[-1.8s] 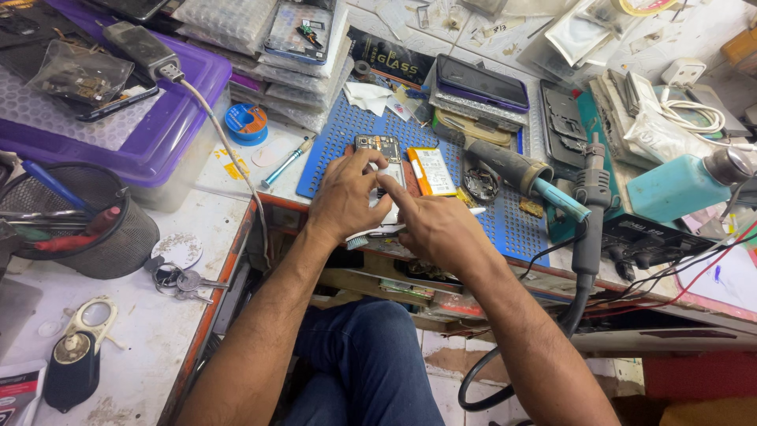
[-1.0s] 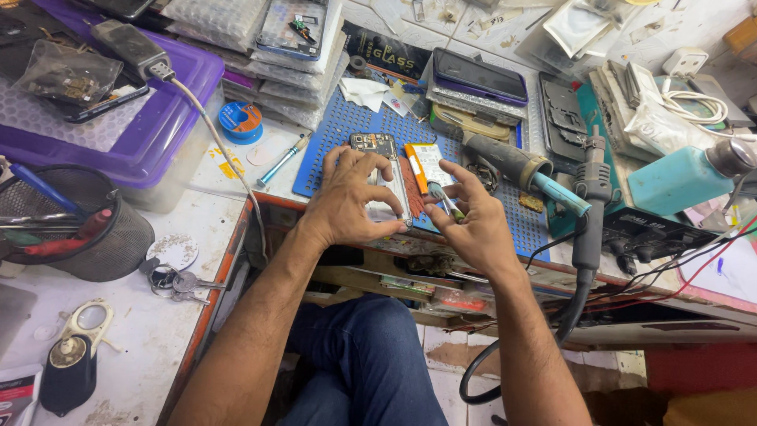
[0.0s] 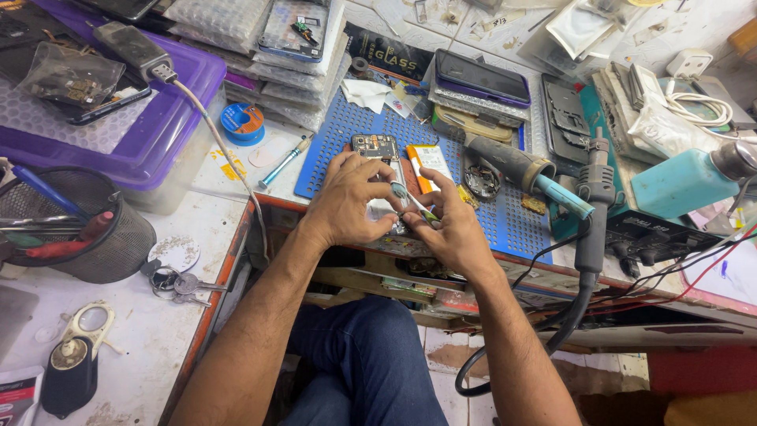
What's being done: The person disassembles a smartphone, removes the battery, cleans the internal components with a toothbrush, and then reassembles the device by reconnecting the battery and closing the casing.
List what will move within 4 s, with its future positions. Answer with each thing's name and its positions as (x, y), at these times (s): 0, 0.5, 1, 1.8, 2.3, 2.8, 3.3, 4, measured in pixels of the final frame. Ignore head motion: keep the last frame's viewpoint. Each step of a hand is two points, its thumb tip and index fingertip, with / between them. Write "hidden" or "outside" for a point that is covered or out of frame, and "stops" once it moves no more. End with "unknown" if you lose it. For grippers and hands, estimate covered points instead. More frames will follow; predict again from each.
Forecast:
white and green toothbrush: (428, 215) (455, 201) (456, 226) (465, 222) (455, 221) (461, 220) (462, 220) (482, 222)
right hand: (407, 218)/(423, 170) (443, 211)/(444, 176) (447, 237)/(428, 217) (449, 232)/(428, 214) (449, 238)/(425, 220) (453, 237)/(425, 217) (456, 238)/(428, 218) (465, 229)/(450, 210)

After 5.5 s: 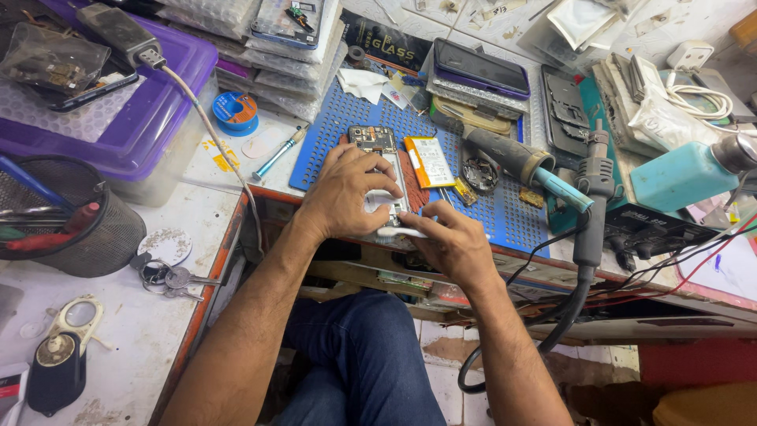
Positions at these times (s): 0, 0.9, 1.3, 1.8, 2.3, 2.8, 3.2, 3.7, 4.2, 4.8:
white and green toothbrush: (432, 235) (428, 244) (426, 243) (428, 246) (427, 242) (448, 245) (403, 196) (397, 191) (401, 190) (457, 226)
left hand: (385, 210)/(395, 200) (385, 210)/(393, 201) (384, 210)/(392, 201) (385, 208)/(393, 200) (384, 208)/(392, 199) (368, 174)/(370, 123) (343, 154)/(349, 112) (366, 143)/(357, 120) (377, 143)/(358, 117) (387, 152)/(374, 109)
right hand: (412, 240)/(402, 215) (412, 242)/(403, 212) (415, 243)/(402, 212) (410, 238)/(406, 211) (415, 243)/(403, 213) (420, 231)/(419, 199) (390, 195)/(383, 169) (381, 187)/(376, 166) (385, 187)/(381, 167) (436, 216)/(447, 191)

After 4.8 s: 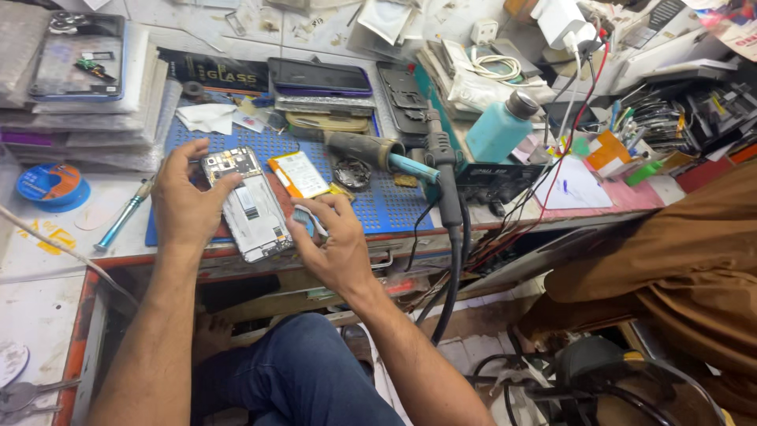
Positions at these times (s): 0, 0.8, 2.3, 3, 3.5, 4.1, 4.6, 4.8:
opened smartphone with exposed circuit board: (247, 202) (299, 333) (300, 357) (298, 360) (296, 360) (301, 363) (255, 356) (252, 357)
white and green toothbrush: (322, 231) (369, 330) (370, 353) (368, 357) (367, 363) (368, 354) (360, 377) (359, 377)
left hand: (242, 181)/(211, 143) (297, 321)/(266, 270) (296, 351)/(258, 297) (294, 349)/(265, 303) (293, 346)/(261, 307) (291, 334)/(278, 310) (238, 326)/(221, 307) (234, 325)/(220, 311)
right hand: (300, 228)/(300, 202) (327, 332)/(325, 307) (328, 357)/(325, 334) (325, 359)/(322, 334) (323, 362)/(321, 335) (325, 361)/(319, 335) (324, 393)/(307, 358) (319, 396)/(306, 360)

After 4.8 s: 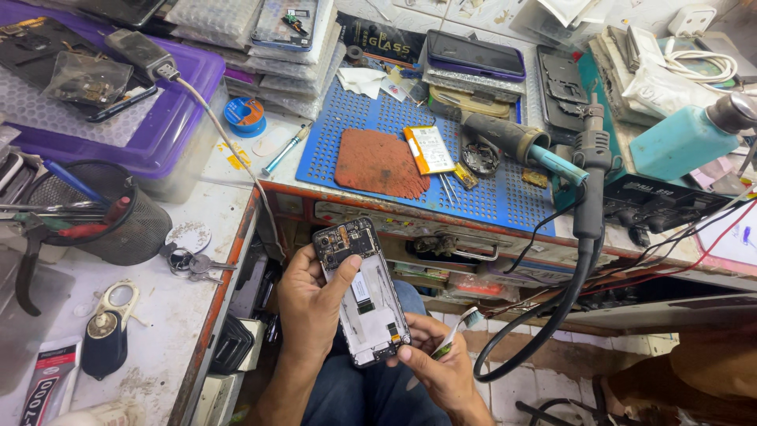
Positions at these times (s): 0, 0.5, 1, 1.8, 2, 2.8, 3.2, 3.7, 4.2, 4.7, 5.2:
opened smartphone with exposed circuit board: (362, 291) (374, 220) (379, 162) stops
white phone battery with orange and yellow edges: (428, 150) (428, 150) (428, 150) (419, 145) (430, 140) (378, 249) (375, 281) (383, 288) (387, 293) (399, 290) (401, 290)
white and green toothbrush: (444, 349) (438, 281) (431, 224) (437, 155) (451, 141) (446, 266) (440, 299) (455, 305) (456, 318) (463, 318) (465, 322)
left hand: (354, 259)/(344, 245) (340, 274)/(326, 245) (343, 310)/(343, 291) (349, 332)/(348, 316) (345, 333)/(345, 317) (361, 290)/(364, 263) (360, 285)/(371, 288) (384, 321)/(383, 284) (374, 302)/(382, 294) (382, 309)/(394, 302) (388, 319)/(393, 296)
right hand: (403, 350)/(398, 316) (411, 268)/(402, 246) (406, 206)/(403, 202) (413, 160)/(428, 158) (431, 143)/(442, 149) (435, 241)/(420, 247) (426, 279)/(414, 278) (409, 300)/(417, 275) (410, 308)/(425, 281) (420, 304)/(439, 277) (422, 304)/(443, 278)

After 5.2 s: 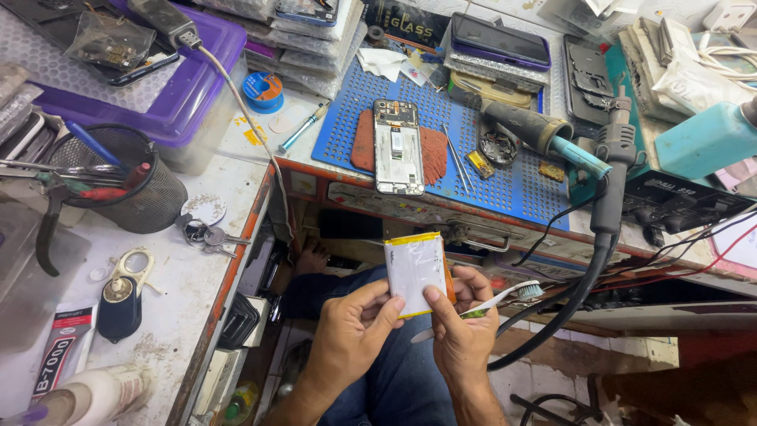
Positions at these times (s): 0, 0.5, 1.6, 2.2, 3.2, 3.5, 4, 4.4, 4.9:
white phone battery with orange and yellow edges: (418, 275) (419, 273) (397, 265) (374, 290) (398, 280) (429, 211) (401, 149) stops
white and green toothbrush: (477, 311) (480, 311) (471, 313) (464, 332) (460, 318) (488, 253) (458, 174) (476, 192) (398, 253)
left hand: (400, 304)/(407, 282) (398, 303)/(406, 276) (382, 286)/(384, 253) (336, 270)/(395, 252) (385, 299)/(389, 275) (362, 308)/(364, 285) (344, 314)/(346, 299) (343, 316)/(345, 301) (379, 330)/(378, 301)
right hand: (434, 291)/(457, 266) (435, 291)/(460, 267) (434, 302)/(444, 268) (423, 316)/(431, 294) (423, 304)/(419, 292) (450, 236)/(448, 225) (416, 161)/(428, 152) (447, 173)/(443, 167) (403, 234)/(376, 225)

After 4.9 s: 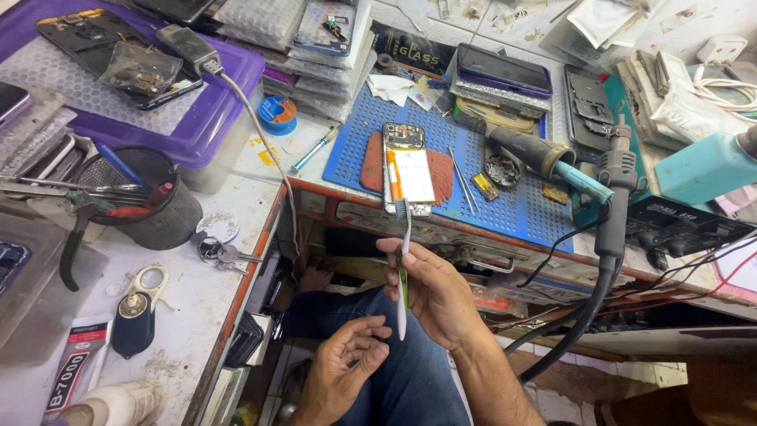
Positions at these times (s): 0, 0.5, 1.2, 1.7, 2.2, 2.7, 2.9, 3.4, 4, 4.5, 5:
opened smartphone with exposed circuit board: (407, 168) (407, 168) (407, 168) (407, 168) (405, 163) (398, 192) (378, 239) (380, 280) (401, 190) (398, 148) (402, 152)
white phone battery with orange and yellow edges: (408, 175) (408, 175) (408, 175) (408, 175) (407, 170) (402, 201) (387, 254) (387, 293) (403, 204) (399, 166) (400, 171)
white and green toothbrush: (403, 272) (377, 222) (104, 132) (146, 165) stops
left hand: (386, 348)/(384, 320) (369, 331)/(369, 304) (356, 326)/(358, 309) (375, 329)/(376, 309) (387, 332)/(386, 312) (364, 282)/(371, 257) (322, 237)/(383, 217) (333, 267)/(398, 251) (399, 178)/(416, 175) (398, 141)/(407, 128) (405, 162)/(415, 135)
right hand: (409, 254)/(382, 245) (381, 223)/(375, 206) (93, 134)/(82, 98) (390, 259)/(398, 232) (420, 212)/(409, 210) (426, 241)/(419, 233) (415, 291)/(407, 281) (411, 323)/(420, 297) (420, 197)/(438, 164) (414, 150)/(424, 122) (416, 151)/(416, 128)

